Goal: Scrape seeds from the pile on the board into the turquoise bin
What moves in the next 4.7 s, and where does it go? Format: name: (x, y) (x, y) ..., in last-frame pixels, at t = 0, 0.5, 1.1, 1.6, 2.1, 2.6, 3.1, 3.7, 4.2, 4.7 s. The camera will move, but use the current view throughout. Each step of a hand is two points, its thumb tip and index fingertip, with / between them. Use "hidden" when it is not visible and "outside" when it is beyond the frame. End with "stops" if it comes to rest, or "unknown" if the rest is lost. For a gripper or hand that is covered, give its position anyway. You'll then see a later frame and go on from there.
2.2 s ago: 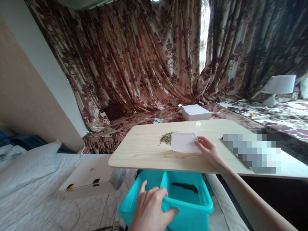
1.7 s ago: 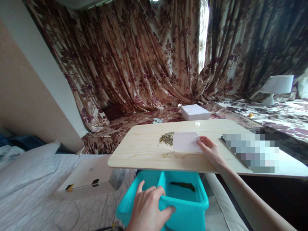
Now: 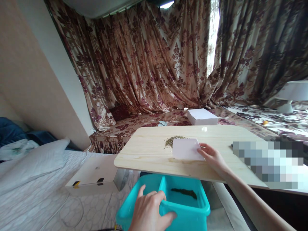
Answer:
translucent white plastic scraper: (186, 149) (203, 158) (204, 144) (196, 144) (197, 145) (193, 146) (191, 146) stops
turquoise two-compartment bin: (163, 201) (164, 200) (176, 203) (173, 202) (172, 202) (172, 202) (172, 202) (172, 202) (167, 200) (165, 200)
left hand: (168, 211)/(167, 206) (169, 210)/(167, 205) (184, 217)/(179, 207) (180, 216)/(176, 208) (179, 216)/(177, 208) (180, 215)/(176, 208) (180, 215)/(177, 207) (180, 215)/(177, 207) (173, 211)/(171, 205) (171, 210)/(168, 204)
right hand: (198, 147)/(197, 146) (216, 159)/(216, 154) (216, 146)/(217, 144) (206, 144)/(207, 143) (207, 145)/(208, 144) (204, 145)/(205, 144) (202, 145)/(202, 144) (204, 146)/(205, 145) (203, 147)/(204, 146) (202, 148)/(203, 147)

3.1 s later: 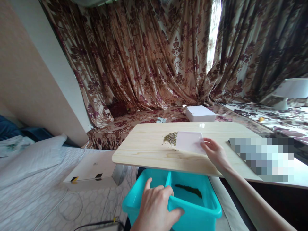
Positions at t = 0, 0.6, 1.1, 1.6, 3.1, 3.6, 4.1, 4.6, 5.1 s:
translucent white plastic scraper: (190, 142) (192, 143) (191, 144) (190, 144) (185, 149) (188, 142) (184, 143) (184, 146) (183, 149)
turquoise two-compartment bin: (170, 196) (170, 196) (165, 194) (163, 194) (160, 194) stops
left hand: (178, 208)/(175, 201) (178, 208)/(174, 201) (171, 205)/(169, 199) (169, 203)/(166, 198) (167, 203)/(164, 198) stops
right hand: (200, 141)/(200, 140) (203, 142)/(203, 141) (202, 143)/(203, 142) (200, 144)/(202, 142) (196, 148)/(196, 147) (198, 141)/(200, 141) (196, 141)/(197, 141) (195, 143)/(196, 143) (195, 147)/(195, 146)

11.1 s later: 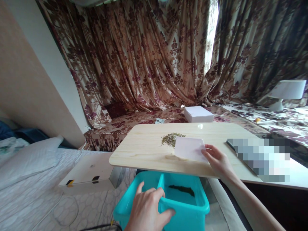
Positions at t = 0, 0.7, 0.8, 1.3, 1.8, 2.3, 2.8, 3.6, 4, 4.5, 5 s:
translucent white plastic scraper: (190, 148) (185, 146) (185, 147) (185, 153) (178, 148) (189, 151) (198, 143) (208, 146) (196, 143) (193, 141) (199, 144)
turquoise two-compartment bin: (162, 198) (160, 197) (159, 197) (155, 196) (154, 196) (159, 197) (162, 198) stops
left hand: (167, 208)/(166, 203) (166, 207)/(164, 202) (165, 206)/(164, 202) (163, 205)/(160, 201) (162, 204)/(159, 200) (165, 206)/(163, 202) (168, 209)/(166, 203) (172, 209)/(170, 203) (171, 208)/(170, 203) stops
right hand: (201, 148)/(202, 147) (197, 146)/(197, 145) (196, 146)/(196, 145) (197, 153)/(198, 151) (188, 146)/(189, 147) (200, 151)/(201, 150) (207, 145)/(210, 144) (219, 149)/(222, 147) (206, 143)/(209, 143) (203, 141)/(205, 141) (209, 144)/(211, 143)

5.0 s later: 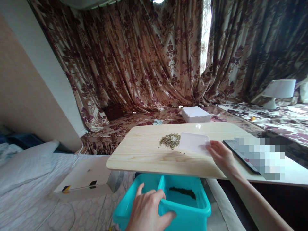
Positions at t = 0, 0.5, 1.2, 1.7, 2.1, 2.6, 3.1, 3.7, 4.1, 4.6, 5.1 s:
translucent white plastic scraper: (195, 144) (196, 147) (192, 162) (186, 142) (186, 143) (186, 143) (187, 146) (182, 143) (180, 143) (181, 149) (181, 157)
turquoise two-compartment bin: (162, 200) (162, 200) (161, 200) (161, 199) (161, 200) (161, 200) (161, 200) (160, 200) (159, 199) (153, 199) (150, 200)
left hand: (167, 210)/(166, 205) (168, 210)/(166, 204) (167, 209)/(165, 204) (168, 210)/(165, 204) (168, 210)/(165, 205) (168, 211)/(165, 205) (168, 210)/(165, 204) (166, 210)/(164, 204) (165, 209)/(163, 204) (159, 208)/(157, 202) (157, 209)/(155, 204)
right hand: (204, 143)/(207, 143) (208, 148)/(209, 147) (206, 159)/(205, 157) (196, 141)/(198, 141) (195, 141)/(196, 141) (195, 141)/(197, 141) (196, 144)/(198, 144) (191, 141)/(193, 141) (189, 141)/(191, 142) (192, 147)/(193, 148) (193, 156)/(193, 154)

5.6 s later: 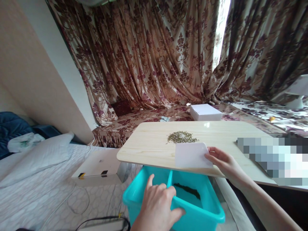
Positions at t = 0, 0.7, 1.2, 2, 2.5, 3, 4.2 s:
translucent white plastic scraper: (192, 155) (209, 139) (213, 140) (211, 141) (209, 142) stops
turquoise two-compartment bin: (171, 196) (195, 199) (188, 193) (193, 200) (194, 200) (189, 198) (181, 195)
left hand: (180, 208)/(174, 202) (213, 213)/(201, 202) (186, 198)/(192, 201) (209, 220)/(199, 206) (207, 217)/(202, 206) (201, 214)/(195, 205) (188, 205)/(186, 202)
right hand: (205, 153)/(205, 152) (221, 142)/(222, 141) (226, 142)/(227, 141) (223, 141)/(224, 142) stops

